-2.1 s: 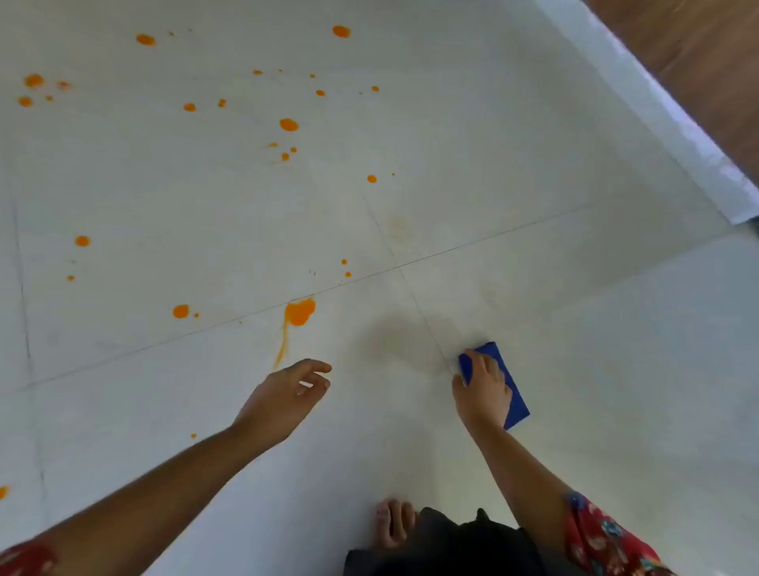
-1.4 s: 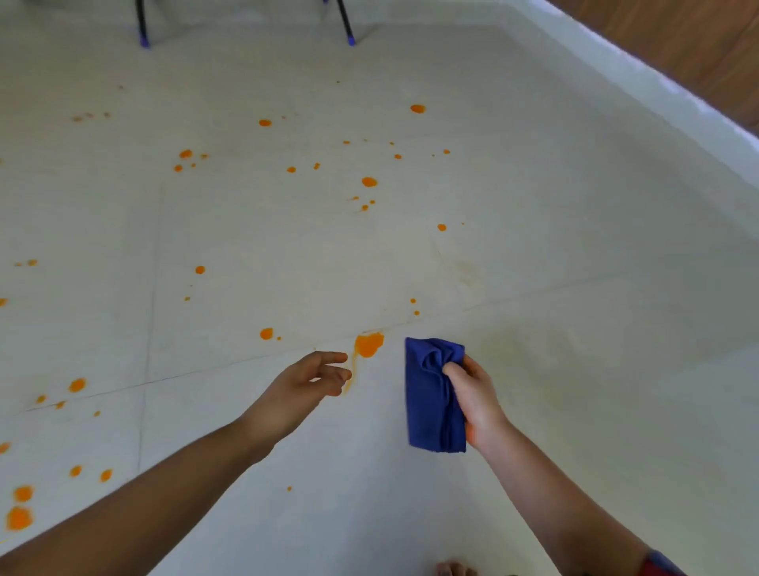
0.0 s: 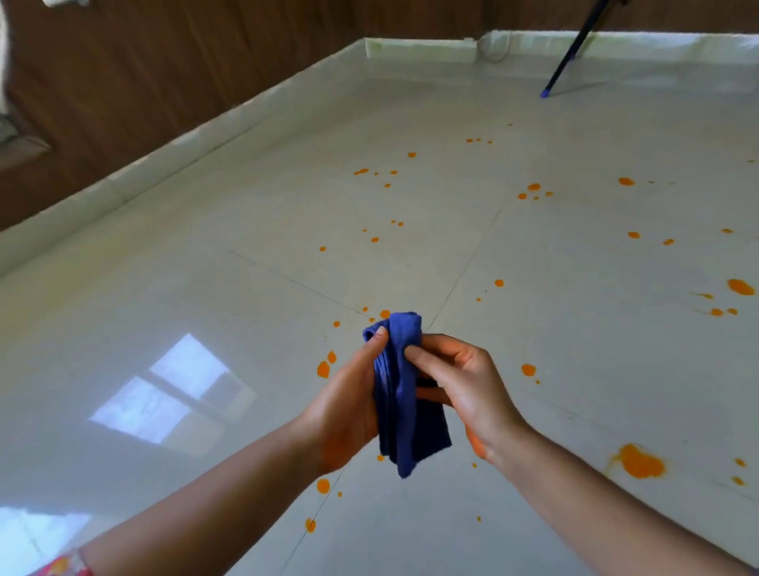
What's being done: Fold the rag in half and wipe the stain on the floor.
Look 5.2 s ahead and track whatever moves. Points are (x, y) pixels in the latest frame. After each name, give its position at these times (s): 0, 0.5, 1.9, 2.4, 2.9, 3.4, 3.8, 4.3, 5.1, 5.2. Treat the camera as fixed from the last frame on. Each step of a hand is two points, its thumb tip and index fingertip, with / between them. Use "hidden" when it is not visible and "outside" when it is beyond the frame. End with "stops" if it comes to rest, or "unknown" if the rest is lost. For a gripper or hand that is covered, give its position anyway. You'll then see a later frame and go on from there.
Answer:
blue cloth rag: (404, 392) (425, 376) (338, 520) (349, 462) (401, 454) (445, 482) (501, 479) (487, 457) (425, 439) (426, 403)
left hand: (383, 329)/(422, 342) (383, 340)/(404, 343) (268, 446)/(278, 417) (266, 441)/(274, 407) (288, 443)/(293, 411) (356, 461)/(366, 428) (359, 466)/(370, 434) (352, 460)/(363, 427) (298, 391)/(291, 366) (297, 391)/(291, 365)
right hand: (410, 350)/(399, 345) (487, 324)/(445, 329) (324, 526)/(308, 496) (331, 465)/(325, 435) (373, 453)/(383, 416) (425, 483)/(418, 443) (478, 483)/(469, 437) (462, 443)/(469, 418) (404, 444)/(394, 417) (404, 397)/(404, 375)

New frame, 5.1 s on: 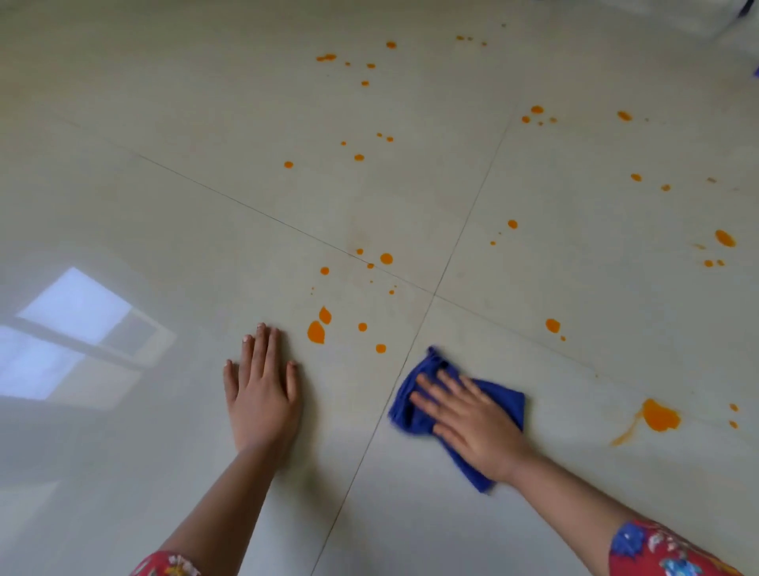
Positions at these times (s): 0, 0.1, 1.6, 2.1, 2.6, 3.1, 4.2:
blue cloth rag: (458, 413) (453, 370) (411, 333) (414, 305) (402, 295) (368, 312) (419, 278)
left hand: (287, 364)/(270, 330) (286, 365)/(270, 329) (282, 345)/(270, 318) (277, 339)/(262, 309) (274, 341)/(264, 310) (262, 348)/(249, 311) (268, 342)/(255, 314)
right hand: (432, 420)/(414, 388) (427, 364)/(420, 337) (386, 341)/(369, 319) (390, 313)/(375, 294) (378, 302)/(365, 283) (347, 328)/(326, 309) (396, 286)/(380, 259)

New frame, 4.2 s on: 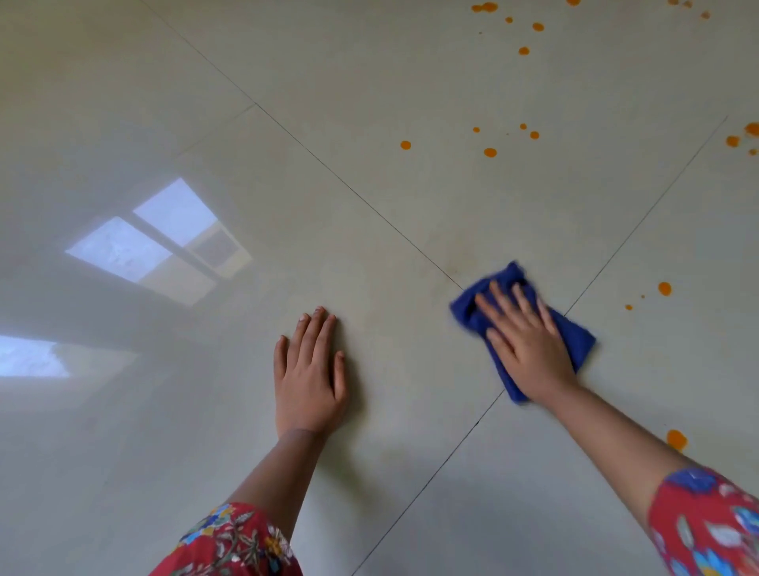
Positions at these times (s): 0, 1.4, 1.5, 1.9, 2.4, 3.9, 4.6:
blue cloth rag: (522, 329) (527, 333) (520, 319) (553, 447) (567, 549) outside outside
left hand: (335, 354)/(329, 317) (346, 355)/(332, 318) (348, 356)/(338, 319) (364, 376)/(368, 345) (447, 457)/(458, 416) (651, 500)/(649, 465) (645, 499)/(645, 446)
right hand: (490, 328)/(481, 291) (493, 331)/(488, 298) (488, 308)/(492, 281) (509, 446)/(505, 402) (533, 526)/(524, 484) outside outside

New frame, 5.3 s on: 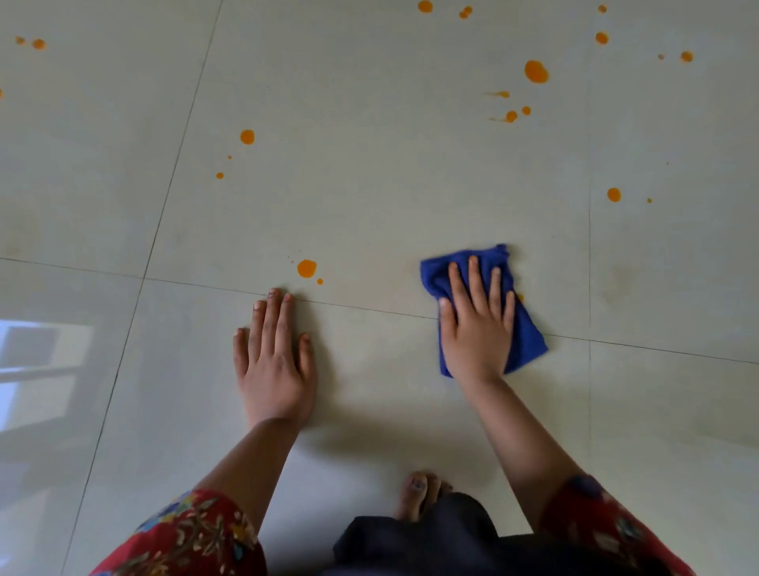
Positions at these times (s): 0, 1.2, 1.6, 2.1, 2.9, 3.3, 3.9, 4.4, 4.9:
blue cloth rag: (479, 309) (402, 323) (380, 296) (342, 266) (408, 238) (472, 278) (469, 238) (432, 223) (359, 208)
left hand: (299, 338)/(282, 297) (298, 338)/(281, 299) (302, 340)/(285, 302) (274, 337)/(247, 304) (267, 337)/(249, 304) (280, 334)/(275, 302) (298, 294)/(289, 258) (282, 258)/(299, 218) (199, 208)/(210, 166)
right hand: (446, 298)/(457, 269) (374, 348)/(358, 314) (351, 315)/(338, 281) (316, 287)/(298, 259) (376, 248)/(363, 218) (441, 290)/(421, 263) (433, 244)/(425, 217) (398, 229)/(386, 206) (343, 215)/(309, 186)

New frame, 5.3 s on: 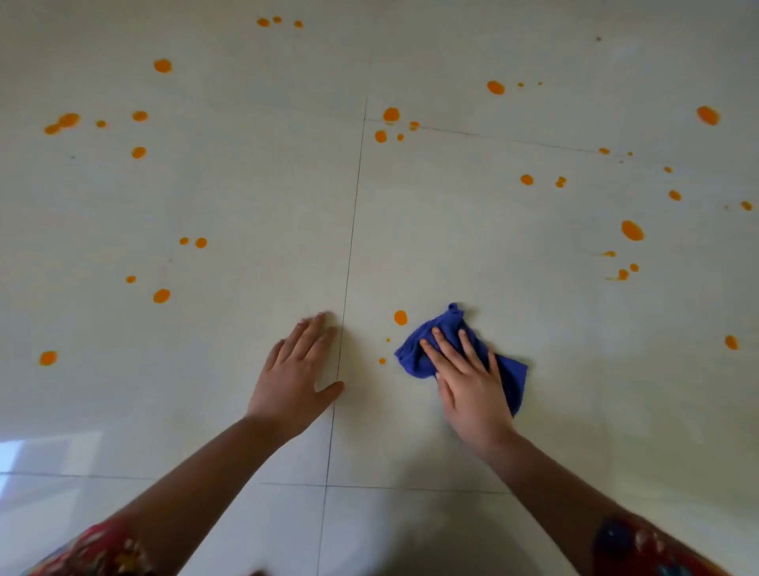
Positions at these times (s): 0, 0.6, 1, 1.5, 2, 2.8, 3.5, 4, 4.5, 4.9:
blue cloth rag: (463, 361) (411, 359) (365, 359) (298, 333) (237, 301) (213, 247) (98, 326) (71, 329) (148, 314) (309, 254)
left hand: (342, 378)/(332, 321) (313, 366)/(320, 322) (268, 395)/(275, 353) (197, 402)/(192, 364) (101, 392)/(79, 359) (54, 408)/(16, 380) (11, 426)/outside outside (12, 429)/outside (79, 415)/(81, 378)
right hand: (439, 373)/(424, 341) (396, 381)/(371, 354) (352, 388)/(322, 362) (286, 363)/(253, 343) (218, 323)/(195, 299) (179, 265)/(172, 240) (71, 354)/(49, 345) (35, 358)/(14, 346) (122, 346)/(100, 332) (278, 269)/(270, 243)

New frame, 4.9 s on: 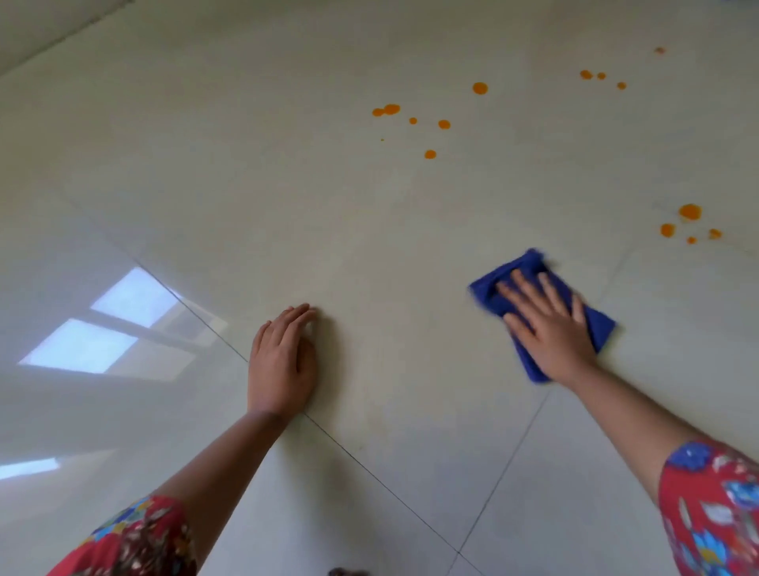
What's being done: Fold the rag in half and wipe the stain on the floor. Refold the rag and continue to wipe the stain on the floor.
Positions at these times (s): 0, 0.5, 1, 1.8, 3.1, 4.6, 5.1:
blue cloth rag: (540, 314) (447, 441) (529, 393) (528, 336) (652, 361) outside outside
left hand: (302, 344)/(314, 315) (381, 342)/(394, 319) (418, 340)/(436, 331) (473, 349)/(462, 280) (632, 334)/(672, 258) outside outside
right hand: (505, 312)/(501, 282) (419, 453)/(402, 423) (546, 371)/(514, 360) (627, 305)/(566, 277) (741, 383)/(742, 331) outside outside

